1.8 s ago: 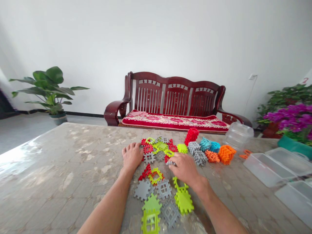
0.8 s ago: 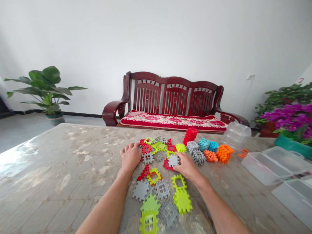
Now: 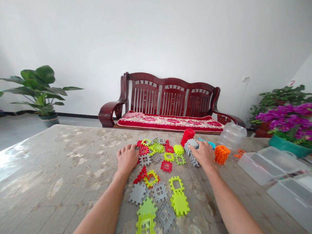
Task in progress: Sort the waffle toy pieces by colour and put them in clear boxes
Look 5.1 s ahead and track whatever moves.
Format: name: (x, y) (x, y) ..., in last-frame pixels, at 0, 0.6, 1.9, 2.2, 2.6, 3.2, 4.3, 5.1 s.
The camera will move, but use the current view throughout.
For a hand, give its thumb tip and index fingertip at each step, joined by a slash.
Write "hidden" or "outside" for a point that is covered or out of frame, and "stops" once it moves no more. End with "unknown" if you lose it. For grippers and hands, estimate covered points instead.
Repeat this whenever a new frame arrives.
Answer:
grey lattice waffle piece: (145, 160) (145, 160) (148, 159) (188, 152) (205, 154) (195, 155) (197, 157) (197, 157)
right hand: (190, 145)/(197, 143) (177, 154)/(175, 152) (153, 163)/(150, 151) (184, 154)/(186, 143) (201, 156)/(206, 149) (192, 155)/(201, 147) (164, 161)/(164, 157) (163, 152)/(158, 149)

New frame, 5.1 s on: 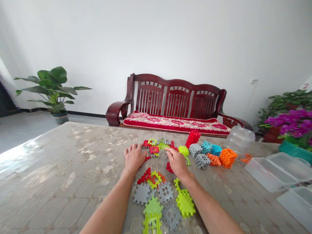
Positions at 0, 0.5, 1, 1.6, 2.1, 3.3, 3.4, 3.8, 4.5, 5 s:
grey lattice waffle piece: (165, 155) (175, 162) (184, 156) (204, 158) stops
lime square frame waffle piece: (154, 179) (154, 179) (154, 179) (154, 179) (154, 177) (158, 156) stops
lime window waffle piece: (152, 225) (152, 225) (152, 225) (152, 225) (152, 227) (149, 176) stops
grey window waffle piece: (172, 216) (172, 216) (172, 216) (172, 216) (166, 212) (162, 188) stops
left hand: (144, 152)/(142, 146) (144, 151)/(142, 145) (144, 151)/(143, 145) (145, 151)/(142, 145) (143, 150)/(142, 146) (142, 147)/(143, 144) (142, 147)/(143, 144) (140, 152)/(140, 146) (141, 155)/(142, 151) (142, 156)/(144, 153)
right hand: (168, 152)/(164, 150) (179, 160)/(177, 157) (183, 159)/(184, 150) (206, 157)/(209, 151) outside/(146, 194) (161, 177)/(158, 165) (174, 166)/(169, 160) (187, 168)/(183, 164) (185, 166)/(184, 164) (184, 165)/(185, 163)

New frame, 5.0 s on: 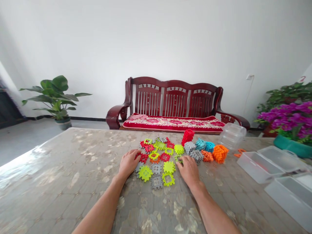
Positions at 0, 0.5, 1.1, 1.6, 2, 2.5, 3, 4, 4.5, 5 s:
lime solid square waffle piece: (169, 167) (169, 167) (169, 167) (177, 151) (178, 145) (178, 148) (178, 148) hidden hidden hidden
lime square frame waffle piece: hidden hidden hidden (171, 168) (171, 168) (171, 168) (170, 166) (179, 148) stops
right hand: (179, 162)/(179, 161) (180, 162)/(179, 159) (170, 170)/(169, 161) (177, 157)/(178, 148) (180, 148)/(178, 139) (179, 151)/(175, 146) (175, 170)/(167, 163) (179, 150)/(175, 145) (171, 154)/(169, 155) (168, 155)/(166, 154)

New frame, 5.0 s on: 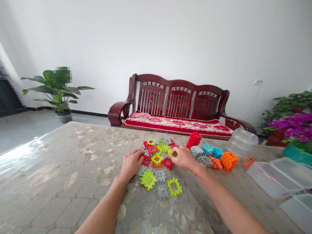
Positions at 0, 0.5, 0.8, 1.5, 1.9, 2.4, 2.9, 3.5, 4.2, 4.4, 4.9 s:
lime square frame waffle piece: (173, 153) (166, 162) (167, 161) (170, 160) (168, 160) (184, 149) (184, 151) stops
lime square frame waffle piece: (157, 159) (157, 159) (157, 159) (157, 159) (157, 159) (157, 159) (157, 159) (155, 161) (168, 159) stops
right hand: (174, 159)/(172, 157) (169, 163)/(167, 162) (167, 160)/(170, 160) (171, 154)/(170, 157) (168, 169)/(166, 157) (184, 153)/(182, 143) (187, 155)/(184, 145) (160, 165)/(156, 158) (171, 155)/(167, 152) (169, 163)/(167, 155) (169, 166)/(166, 155)

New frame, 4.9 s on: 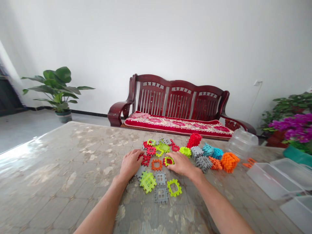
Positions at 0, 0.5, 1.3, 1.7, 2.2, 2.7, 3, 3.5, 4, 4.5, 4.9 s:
lime arch frame waffle piece: (174, 188) (174, 188) (175, 187) (174, 168) (171, 159) (169, 161) (174, 155) (186, 150) stops
lime square frame waffle piece: (169, 161) (185, 150) (185, 151) (185, 151) (185, 151) (185, 151) hidden hidden hidden hidden hidden
lime window waffle piece: (148, 181) (148, 181) (148, 181) (148, 181) (148, 181) (148, 181) (148, 181) (148, 181) (148, 181) (153, 175) (170, 164)
right hand: (169, 167)/(165, 155) (187, 153)/(185, 144) (177, 200)/(170, 182) (175, 169)/(171, 170) (173, 159)/(169, 155) (168, 168)/(165, 156) (175, 160)/(172, 149) (188, 154)/(186, 144) (165, 170)/(160, 159) (155, 182)/(149, 169) (175, 167)/(168, 164)

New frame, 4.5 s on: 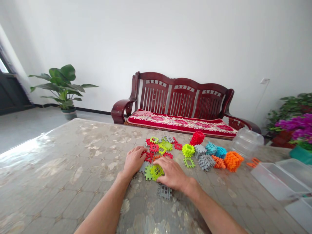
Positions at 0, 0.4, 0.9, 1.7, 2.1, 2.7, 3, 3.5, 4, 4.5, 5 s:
lime window waffle piece: (156, 172) (173, 161) (173, 165) (184, 150) (188, 149) stops
light green solid waffle piece: (149, 173) (149, 173) (149, 173) (149, 173) (149, 173) (150, 171) (154, 177) (154, 174) (185, 160) stops
right hand: (158, 178)/(152, 166) (178, 164)/(171, 161) (177, 172)/(172, 159) (185, 154)/(183, 144) (191, 150)/(189, 141) (148, 180)/(150, 161) (163, 171)/(159, 158) (155, 182)/(154, 165) (187, 165)/(186, 149) (190, 165)/(188, 158) (189, 165)/(187, 160)

